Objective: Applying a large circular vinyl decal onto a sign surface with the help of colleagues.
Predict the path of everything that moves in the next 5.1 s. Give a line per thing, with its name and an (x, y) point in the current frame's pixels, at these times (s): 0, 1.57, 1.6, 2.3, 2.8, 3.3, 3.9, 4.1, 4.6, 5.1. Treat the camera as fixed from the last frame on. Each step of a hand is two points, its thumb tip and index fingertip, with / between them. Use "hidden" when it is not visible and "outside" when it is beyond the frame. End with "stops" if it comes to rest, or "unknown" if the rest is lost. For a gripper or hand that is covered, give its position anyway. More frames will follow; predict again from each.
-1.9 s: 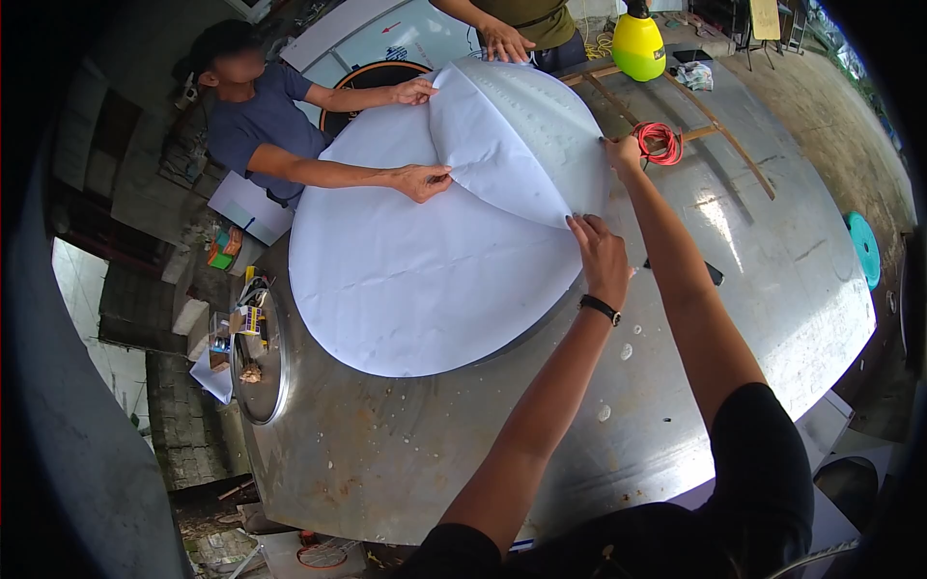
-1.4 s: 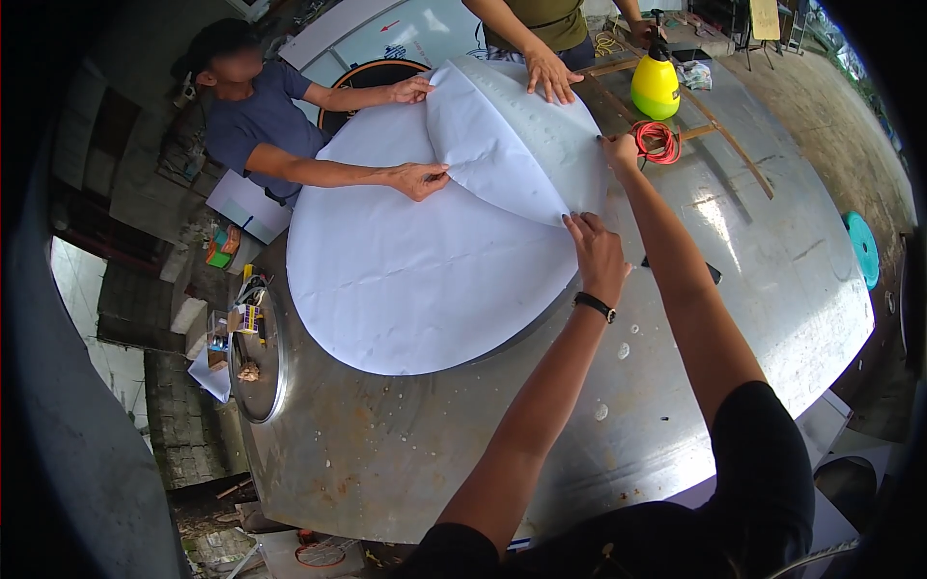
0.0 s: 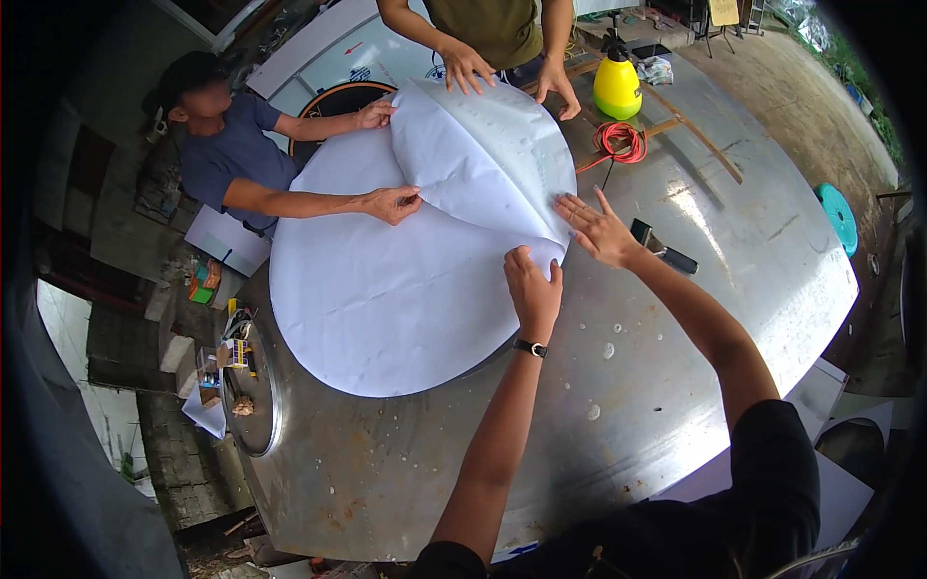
white circular backing paper: (442, 195) (427, 191) (428, 191) (434, 190) (425, 203) (411, 218) (393, 239) (385, 245) (368, 253) (375, 252)
left hand: (548, 262)/(528, 250) (518, 232)/(519, 234) (519, 232)/(520, 235) (501, 240)/(504, 241) (466, 254)/(467, 260) (423, 276)/(422, 281) (377, 301)/(377, 304) (365, 309)/(364, 310) (348, 323)/(350, 324) (364, 322)/(363, 324)
right hand: (572, 235)/(558, 209) (526, 191)/(521, 167) stops

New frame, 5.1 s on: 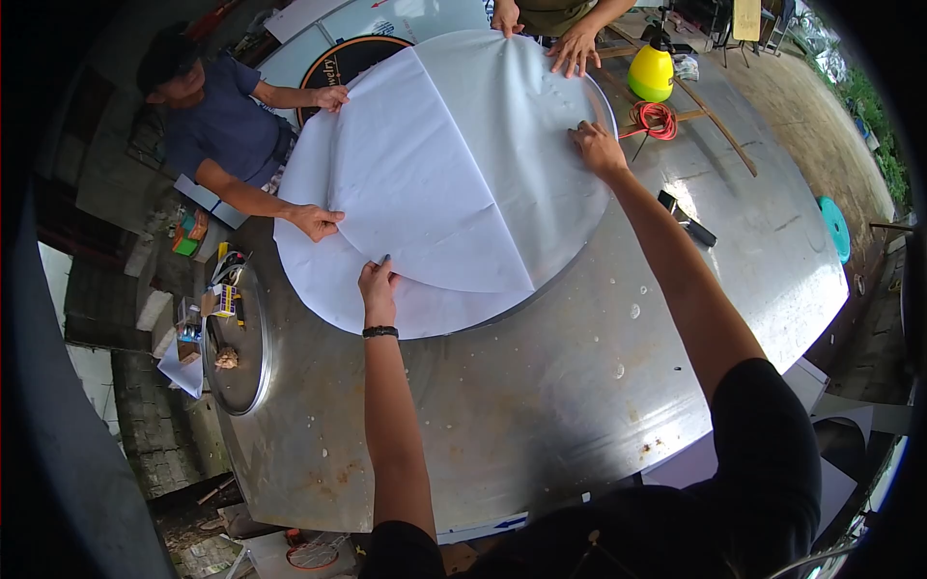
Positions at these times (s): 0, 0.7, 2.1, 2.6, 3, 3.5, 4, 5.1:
white circular backing paper: (408, 185) (408, 183) (389, 195) (373, 202) (361, 208) (357, 210) (351, 214) (321, 229)
left hand: (387, 259)/(385, 262) (383, 259)/(382, 260) (409, 274)/(403, 276) (377, 278)/(372, 279) (351, 279)/(347, 277) (325, 278)/(322, 276) (307, 295)/(306, 295) (254, 311)/(253, 313)
right hand: (574, 145)/(570, 135) (545, 235)/(544, 199) (526, 228)/(525, 195) (533, 226)/(527, 195) unknown

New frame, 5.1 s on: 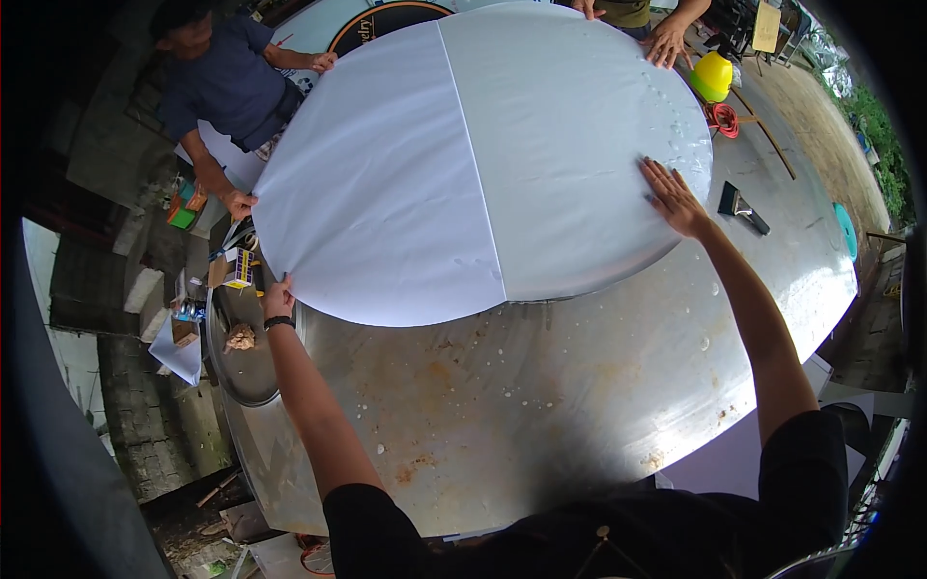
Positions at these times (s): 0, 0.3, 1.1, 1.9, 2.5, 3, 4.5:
white circular backing paper: (377, 181) (360, 190) (336, 194) (267, 224) (220, 261) (179, 318) (200, 250)
left hand: (286, 274)/(284, 277) (264, 275)/(268, 286) (456, 295)/(444, 296) (389, 302)/(383, 302) (338, 305)/(334, 307) (331, 309)/(330, 308) (277, 307)/(273, 312)

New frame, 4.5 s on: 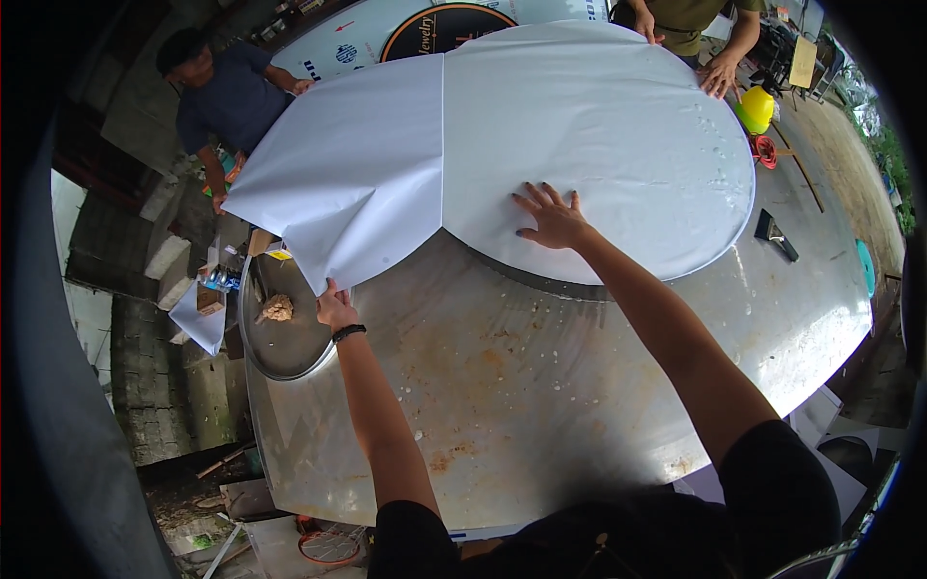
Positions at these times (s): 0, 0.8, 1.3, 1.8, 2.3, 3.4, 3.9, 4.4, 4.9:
white circular backing paper: (348, 164) (332, 168) (319, 170) (312, 181) (252, 178) (201, 356) stops
left hand: (330, 278)/(324, 283) (298, 276)/(296, 281) (284, 281)/(282, 292) (271, 290)/(271, 294) (270, 281)/(261, 288) (562, 449)/(552, 439) (587, 460)/(573, 452) (612, 441)/(599, 433) (601, 445)/(589, 438)

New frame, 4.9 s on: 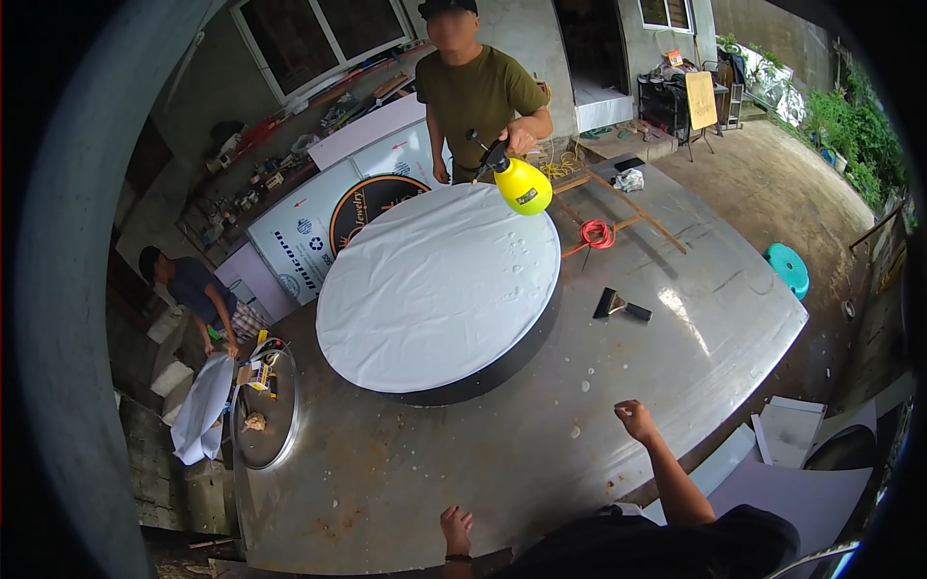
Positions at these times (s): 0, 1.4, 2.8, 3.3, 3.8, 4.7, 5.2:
left hand: (459, 510)/(454, 506) (486, 500)/(483, 496) (504, 500)/(502, 495) (501, 500)/(500, 496) (492, 502)/(490, 498) (503, 491)/(500, 489) (500, 496)/(498, 493)
right hand: (617, 411)/(617, 408) (606, 430)/(609, 424) (605, 435)/(608, 428) (605, 435)/(608, 427) (605, 435)/(607, 427) (620, 416)/(617, 417) (614, 423)/(614, 421)

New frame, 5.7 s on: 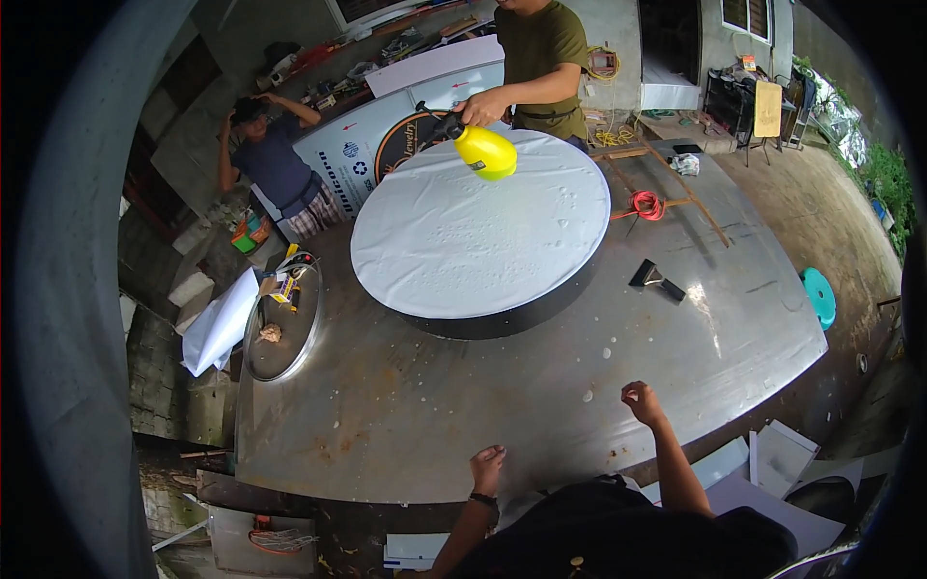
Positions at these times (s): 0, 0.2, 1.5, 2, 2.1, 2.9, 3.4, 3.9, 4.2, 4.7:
left hand: (503, 450)/(503, 448) (504, 450)/(503, 448) (485, 443)/(496, 447) (485, 438)/(494, 442) (486, 435)/(494, 439) (481, 435)/(490, 439) (492, 425)/(498, 427) (489, 418)/(490, 420) (464, 413)/(468, 418) (463, 405)/(467, 410)
right hand: (625, 397)/(625, 395) (626, 398)/(626, 396) (627, 398)/(627, 396) (633, 400)/(631, 398) (635, 400)/(634, 397) (636, 392)/(637, 392) (649, 398)/(649, 395) (654, 405)/(659, 399) (650, 418)/(663, 410) (641, 418)/(655, 407)

